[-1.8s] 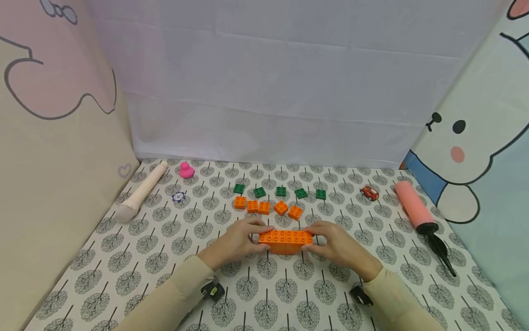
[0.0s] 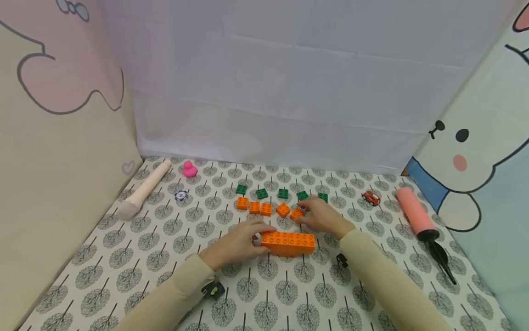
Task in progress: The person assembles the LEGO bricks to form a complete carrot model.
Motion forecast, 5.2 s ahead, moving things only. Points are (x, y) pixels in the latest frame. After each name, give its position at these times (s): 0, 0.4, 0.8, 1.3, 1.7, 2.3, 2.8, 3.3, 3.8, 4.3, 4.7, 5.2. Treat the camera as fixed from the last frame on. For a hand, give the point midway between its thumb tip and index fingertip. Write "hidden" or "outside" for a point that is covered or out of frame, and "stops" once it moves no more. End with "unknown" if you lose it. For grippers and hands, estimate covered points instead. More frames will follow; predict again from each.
small orange square brick: (296, 215) (296, 215) (301, 213) (304, 230) (305, 237) stops
left hand: (272, 240) (272, 240) (272, 240) (272, 240) (272, 240) (272, 240) (272, 240) (272, 240) (272, 241) (272, 241) (251, 212) (245, 202)
right hand: (294, 212) (292, 214) (295, 213) (297, 231) (297, 236) stops

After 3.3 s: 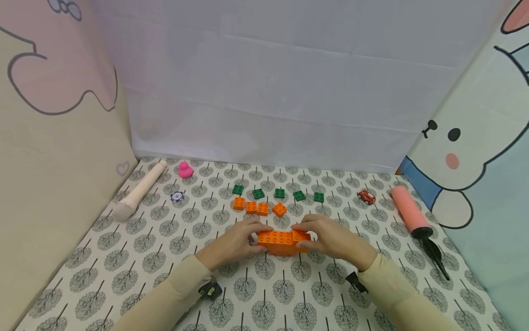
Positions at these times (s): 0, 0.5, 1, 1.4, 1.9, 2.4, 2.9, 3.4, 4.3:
small orange square brick: (239, 203) (239, 203) (239, 203) (239, 203) (239, 203) (238, 203) (265, 214) (283, 234) (285, 234)
left hand: (269, 240) (269, 241) (269, 241) (248, 212) (242, 202) (239, 203) (267, 215) (285, 233) (286, 235)

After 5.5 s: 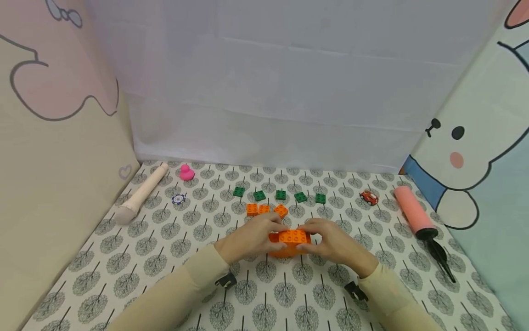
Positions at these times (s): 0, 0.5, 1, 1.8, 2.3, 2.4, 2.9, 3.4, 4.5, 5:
small orange square brick: (252, 210) (252, 210) (252, 210) (252, 210) (249, 209) (250, 211) (269, 232) (271, 236) stops
left hand: (287, 237) (285, 229) (253, 207) (252, 209) (249, 209) (250, 211) (268, 231) (270, 236) stops

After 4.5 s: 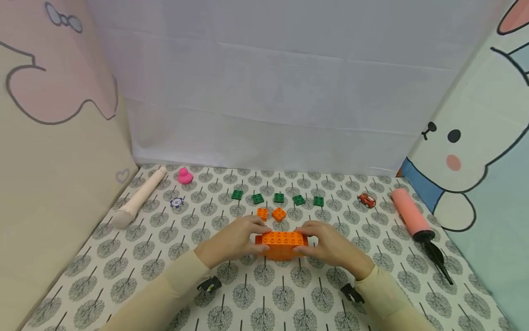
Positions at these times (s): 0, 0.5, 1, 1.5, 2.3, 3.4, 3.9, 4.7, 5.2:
small orange square brick: (279, 214) (279, 214) (279, 214) (279, 214) (278, 213) (280, 230) stops
right hand: (292, 240) (292, 241) (293, 241) (289, 226) (275, 218) (279, 232) stops

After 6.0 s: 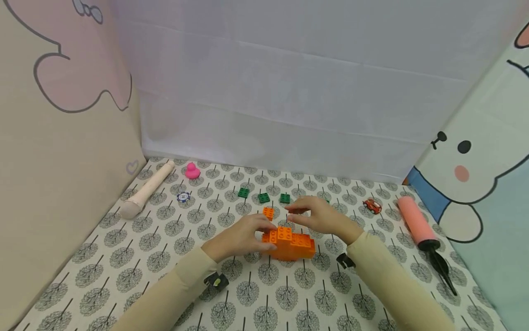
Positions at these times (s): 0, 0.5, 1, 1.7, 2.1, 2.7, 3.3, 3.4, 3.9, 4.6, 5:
small orange square brick: (269, 213) (269, 213) (269, 213) (298, 211) (301, 233) (298, 236) stops
right hand: (284, 215) (272, 212) (269, 216) (299, 213) (302, 234) (299, 237) (299, 238) (299, 238) (299, 239) (303, 229) (323, 202)

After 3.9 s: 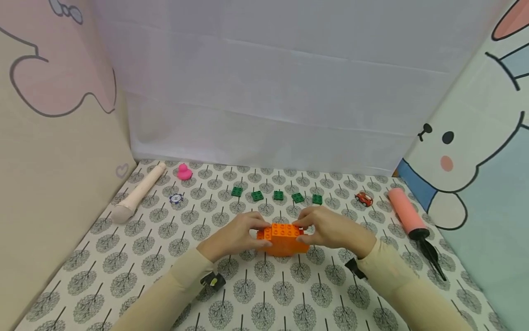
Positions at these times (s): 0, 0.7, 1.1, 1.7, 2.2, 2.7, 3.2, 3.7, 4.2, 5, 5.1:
small green square brick: (317, 200) (317, 200) (317, 200) (317, 198) (318, 197) (314, 200) (304, 222) (302, 228) stops
right hand: (293, 234) (297, 224) (316, 198) (316, 197) (317, 198) (315, 203) (306, 226) (302, 231) stops

